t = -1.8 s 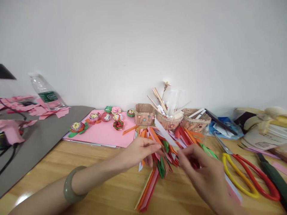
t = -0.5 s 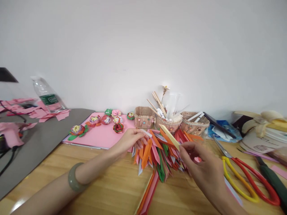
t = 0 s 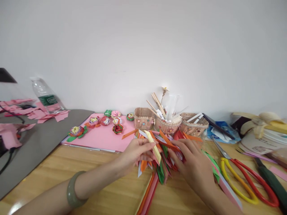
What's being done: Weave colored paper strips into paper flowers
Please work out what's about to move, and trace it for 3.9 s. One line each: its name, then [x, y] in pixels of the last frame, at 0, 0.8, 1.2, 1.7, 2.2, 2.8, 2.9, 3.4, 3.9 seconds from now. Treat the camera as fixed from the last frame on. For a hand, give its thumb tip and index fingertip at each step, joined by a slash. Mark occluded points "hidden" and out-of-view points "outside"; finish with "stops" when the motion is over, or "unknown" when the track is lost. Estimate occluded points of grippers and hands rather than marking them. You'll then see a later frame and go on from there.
stack of yellow, orange, pink and red paper strips: [153, 147] [155, 150] [154, 149] [155, 147] [145, 136] [148, 140] [150, 143] [153, 144] [154, 146]
left hand: [157, 144]/[159, 150] [161, 148]/[162, 151] [161, 148]/[162, 150] [159, 147]/[160, 150] [145, 130]/[147, 132] [150, 136]/[153, 140] [152, 139]/[155, 144] [154, 140]/[157, 143] [155, 140]/[158, 144]
right hand: [172, 150]/[170, 144] [167, 158]/[162, 156] [165, 159]/[158, 158] [171, 154]/[164, 151] [169, 138]/[166, 136] [174, 132]/[172, 131] [174, 135]/[172, 135] [170, 155]/[164, 153] [169, 160]/[160, 159]

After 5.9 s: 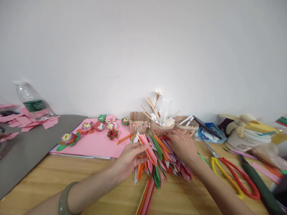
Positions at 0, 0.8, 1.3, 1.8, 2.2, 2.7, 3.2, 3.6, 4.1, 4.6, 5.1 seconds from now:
stack of yellow, orange, pink and red paper strips: [148, 149] [153, 154] [154, 158] [149, 152] [145, 150] [147, 156] [150, 159] [150, 157] [150, 156] [150, 161] [153, 166]
left hand: [150, 145]/[150, 148] [155, 150]/[158, 151] [159, 157]/[159, 160] [155, 150]/[155, 150] [151, 146]/[152, 144] [154, 151]/[154, 152] [156, 154]/[157, 154] [157, 155]/[158, 154] [157, 156]/[159, 154] [160, 169]/[160, 168] [163, 170]/[163, 176]
right hand: [170, 137]/[167, 140] [160, 153]/[158, 158] [156, 153]/[153, 153] [153, 155]/[147, 147] [151, 156]/[142, 154] [147, 180]/[151, 135] [149, 181]/[151, 136] [148, 179]/[153, 133] [148, 176]/[150, 134] [155, 152]/[151, 141] [157, 152]/[156, 150]

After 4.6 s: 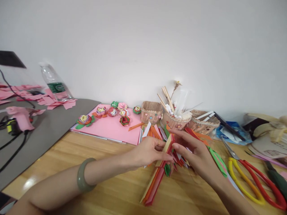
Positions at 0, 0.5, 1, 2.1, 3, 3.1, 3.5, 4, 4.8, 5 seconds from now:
stack of yellow, orange, pink and red paper strips: [165, 150] [168, 156] [181, 200] stops
stack of red, pink, orange and yellow paper strips: hidden hidden hidden [187, 140] [167, 143] [170, 143] [171, 140] [179, 134] [214, 122] [211, 126]
orange folded paper strip: hidden hidden [158, 135] [159, 137] [163, 145] [163, 143] [160, 140] [160, 137] stops
left hand: [176, 160]/[176, 160] [179, 162]/[179, 168] [143, 118]/[144, 117] [164, 133]/[164, 138] [171, 146]/[166, 144] [169, 144]/[165, 141] [164, 140]/[163, 141] [163, 138]/[161, 138] [152, 130]/[156, 129] [155, 133]/[161, 134]
right hand: [171, 143]/[166, 132] [174, 143]/[172, 141] [179, 184]/[173, 180] [191, 142]/[186, 141] [168, 147]/[168, 150] [170, 145]/[171, 148] [171, 143]/[172, 145] [178, 136]/[180, 140] [215, 126]/[215, 123] [213, 134]/[205, 134]

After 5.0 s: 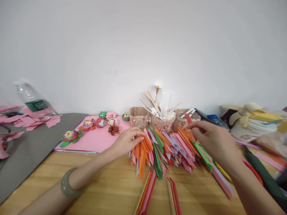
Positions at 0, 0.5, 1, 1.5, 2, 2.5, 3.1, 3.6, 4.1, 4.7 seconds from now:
stack of red, pink, orange and yellow paper strips: [190, 122] [183, 134] [155, 139] [156, 141] [151, 141] [149, 142] [151, 146] [148, 145] [152, 150] [158, 143]
left hand: [143, 137]/[149, 137] [145, 139]/[151, 141] [157, 145]/[161, 146] [156, 143]/[158, 141] [153, 140]/[155, 139] [152, 138]/[153, 140] [155, 143]/[153, 144] [153, 142]/[151, 145] [154, 142]/[151, 144] [139, 124]/[141, 127]
right hand: [193, 129]/[186, 130] [187, 138]/[190, 146] [159, 151]/[156, 152] [158, 145]/[156, 148] [155, 150]/[152, 146] [157, 147]/[152, 149] [155, 148]/[153, 148] [151, 152]/[148, 151] [152, 150]/[150, 153] [158, 142]/[157, 146]

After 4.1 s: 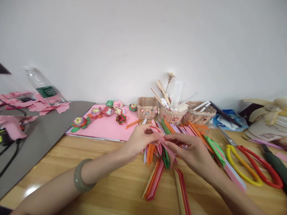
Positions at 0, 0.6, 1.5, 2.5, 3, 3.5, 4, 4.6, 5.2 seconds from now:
stack of red, pink, orange and yellow paper strips: [163, 142] [170, 136] [174, 132] [159, 140] [164, 136] [165, 135] [225, 107] [204, 121] [203, 124]
left hand: [167, 134]/[162, 136] [150, 115]/[151, 118] [152, 127]/[152, 129] [164, 136]/[161, 131] [165, 137]/[163, 135] [165, 138]/[164, 139] [159, 133]/[162, 133] [173, 161]/[169, 160] [169, 126]/[169, 128]
right hand: [163, 142]/[160, 144] [170, 134]/[168, 138] [174, 130]/[172, 134] [161, 141]/[162, 149] [163, 139]/[164, 146] [166, 139]/[162, 142] [216, 110]/[213, 115] [202, 125]/[200, 131] [202, 126]/[200, 133]

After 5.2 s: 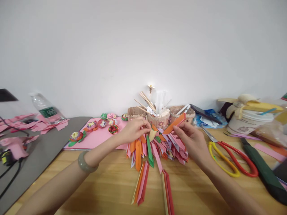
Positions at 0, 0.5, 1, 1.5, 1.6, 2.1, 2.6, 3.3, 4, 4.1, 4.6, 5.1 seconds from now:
stack of yellow, orange, pink and red paper strips: [141, 183] [141, 183] [141, 183] [141, 183] [141, 183] [141, 183] [141, 183] [141, 183] [141, 183] [141, 183] [141, 181] [136, 178]
stack of red, pink, orange and yellow paper strips: [174, 124] [174, 126] [159, 136] [159, 138] [158, 139] [160, 142] [159, 141] [160, 144] [158, 140] [158, 140] [158, 144] [155, 152]
left hand: [150, 129]/[151, 132] [150, 135]/[153, 139] [154, 149]/[163, 149] [159, 136]/[158, 132] [160, 137]/[160, 137] [160, 142]/[162, 140] [162, 143]/[168, 142] [163, 146]/[167, 148] [164, 148]/[165, 148] [165, 149]/[166, 149] [146, 179]/[140, 170] [136, 172]/[137, 174]
right hand: [173, 127]/[174, 133] [173, 126]/[173, 133] [162, 140]/[161, 144] [161, 140]/[160, 145] [159, 140]/[161, 145] [154, 170]/[158, 125] [153, 168]/[156, 128] [155, 163]/[161, 122] [160, 139]/[161, 145] [160, 141]/[161, 150] [161, 142]/[161, 152] [156, 146]/[161, 158]

